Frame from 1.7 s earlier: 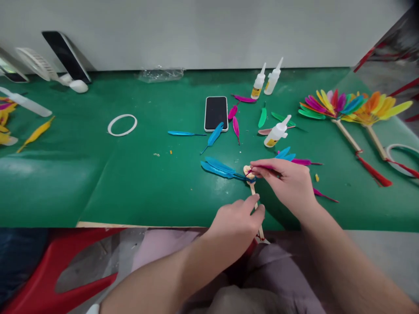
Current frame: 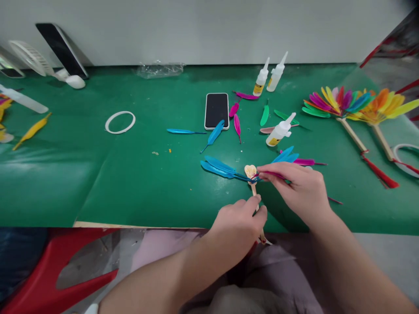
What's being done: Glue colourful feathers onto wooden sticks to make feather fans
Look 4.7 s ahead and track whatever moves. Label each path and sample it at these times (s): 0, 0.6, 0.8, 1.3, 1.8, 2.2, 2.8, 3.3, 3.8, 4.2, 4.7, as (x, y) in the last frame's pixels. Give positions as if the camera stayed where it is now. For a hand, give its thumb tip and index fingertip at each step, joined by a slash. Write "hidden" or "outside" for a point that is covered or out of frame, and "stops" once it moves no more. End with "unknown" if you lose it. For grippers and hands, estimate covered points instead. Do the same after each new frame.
magenta feather: (271, 174) (266, 177) (267, 177) (271, 176) (279, 174) (273, 176) (271, 175) (274, 176) (280, 175) (272, 174) (274, 175)
right hand: (267, 173)/(257, 171) (265, 176)/(253, 175) (267, 175)/(254, 175) (270, 175)/(259, 174) (274, 173)/(267, 170) (269, 175)/(259, 173) (267, 174)/(257, 171) (270, 175)/(262, 173) (274, 173)/(267, 171) (273, 174)/(260, 171) (263, 174)/(258, 176)

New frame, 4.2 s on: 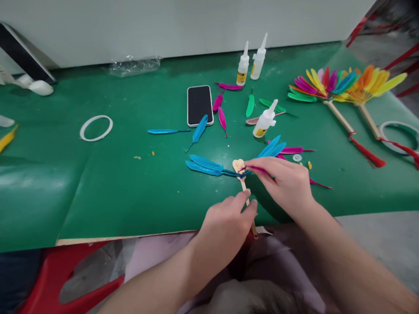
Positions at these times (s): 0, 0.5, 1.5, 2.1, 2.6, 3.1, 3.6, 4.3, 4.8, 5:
magenta feather: (257, 168) (260, 169) (259, 168) (261, 167) (261, 165) (266, 159) (268, 158) (270, 157) (260, 163) (264, 163)
right hand: (259, 167)/(245, 166) (249, 169)/(245, 171) (247, 168)/(246, 171) (249, 168)/(248, 171) (248, 167)/(247, 169) (249, 164)/(252, 169) (251, 163)/(256, 172) (251, 161)/(255, 168) (247, 165)/(247, 170) (247, 166)/(247, 170)

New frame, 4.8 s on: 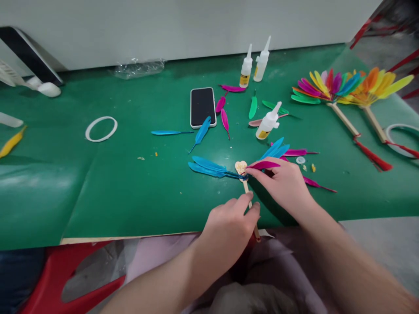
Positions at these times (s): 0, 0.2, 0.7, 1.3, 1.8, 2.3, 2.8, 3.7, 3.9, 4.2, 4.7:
magenta feather: (263, 165) (267, 165) (261, 171) (261, 172) (270, 174) (275, 185) (267, 180) (267, 181) (277, 177) (276, 186) (264, 193)
left hand: (251, 217)/(256, 205) (252, 216)/(256, 205) (252, 216)/(256, 205) (252, 216)/(256, 205) (250, 218)/(256, 206) (248, 212)/(249, 195) (248, 215)/(255, 212) (248, 210)/(254, 208) stops
right hand: (250, 167)/(250, 172) (250, 168)/(250, 172) (248, 172)/(246, 175) (250, 173)/(245, 175) (258, 174)/(252, 173) (271, 196)/(256, 179) (264, 180)/(248, 167) (262, 180)/(249, 170) (264, 179)/(255, 170) (268, 182)/(254, 173) (261, 184)/(251, 177)

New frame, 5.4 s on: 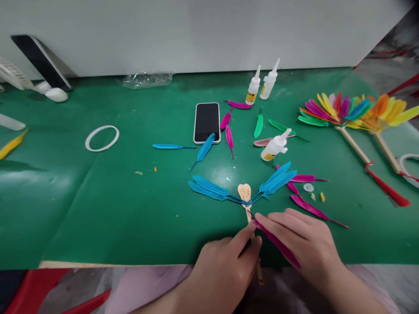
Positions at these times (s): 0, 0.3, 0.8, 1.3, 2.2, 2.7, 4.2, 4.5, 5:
magenta feather: (277, 242) (283, 207) (291, 204) (269, 231) (352, 186) (330, 189) (338, 190) stops
blue feather: (206, 147) (206, 147) (206, 147) (206, 147) (206, 147) (206, 147) (209, 150) (202, 139) (231, 154)
left hand: (254, 259)/(259, 242) (251, 257)/(259, 242) (252, 257)/(260, 241) (255, 258)/(261, 241) (241, 262)/(247, 249) (243, 285)/(242, 297) (205, 149)/(200, 134) (200, 143)/(197, 137) (227, 140)/(225, 135)
right hand: (270, 228)/(257, 217) (266, 205)/(262, 206) (271, 203)/(268, 204) (274, 229)/(259, 216) (368, 194)/(358, 177) (361, 193)/(350, 185) (367, 162)/(355, 166) (364, 156)/(364, 158) (394, 142)/(374, 145)

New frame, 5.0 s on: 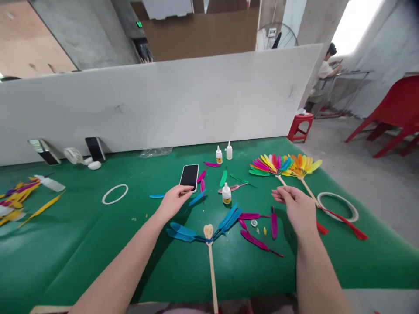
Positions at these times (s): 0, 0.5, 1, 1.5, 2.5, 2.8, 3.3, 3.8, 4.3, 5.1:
light green feather: (223, 178) (228, 174) (190, 188) (185, 208) (192, 215) (192, 214) (181, 205) (181, 207) (187, 212) (185, 224)
dark green feather: (236, 178) (236, 178) (236, 180) (208, 186) (198, 211) (197, 212) (216, 203) (228, 200) (226, 211) (222, 210)
left hand: (193, 192)/(195, 188) (228, 172)/(226, 171) (186, 190)/(186, 187) (181, 213)/(181, 208) (192, 213)/(192, 208) (192, 211)/(190, 207) (178, 199)/(178, 201) (182, 207)/(183, 189) (187, 214)/(189, 192) (183, 220)/(185, 203)
right hand: (279, 188)/(277, 189) (278, 190)/(285, 198) (232, 173)/(234, 171) (199, 188)/(209, 186) (191, 214)/(195, 212) (191, 214)/(196, 212) (210, 200)/(213, 197) (221, 197)/(218, 191) (216, 201)/(219, 203) (215, 206)/(217, 205)

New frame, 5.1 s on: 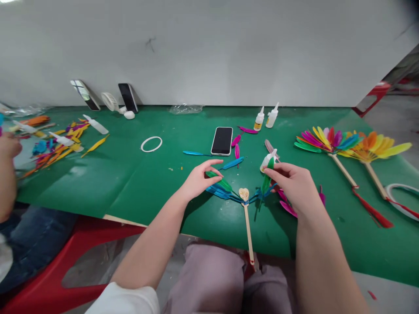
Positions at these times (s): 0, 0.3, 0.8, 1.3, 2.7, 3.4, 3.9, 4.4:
dark green feather: (267, 176) (267, 176) (258, 203) (257, 209) (259, 210) (259, 211) (271, 182) (268, 181)
left hand: (222, 178)/(223, 162) (223, 179)/(225, 164) (209, 165)/(212, 157) (215, 176)/(216, 160) (216, 175)/(216, 162) (217, 175)/(218, 162) (216, 172)/(217, 162) (237, 199)/(242, 195)
right hand: (264, 169)/(263, 170) (265, 169)/(263, 169) (249, 194)/(258, 202) (246, 201)/(249, 209) (247, 202)/(250, 210) (246, 204)/(254, 214) (263, 175)/(260, 176) (266, 174)/(273, 173)

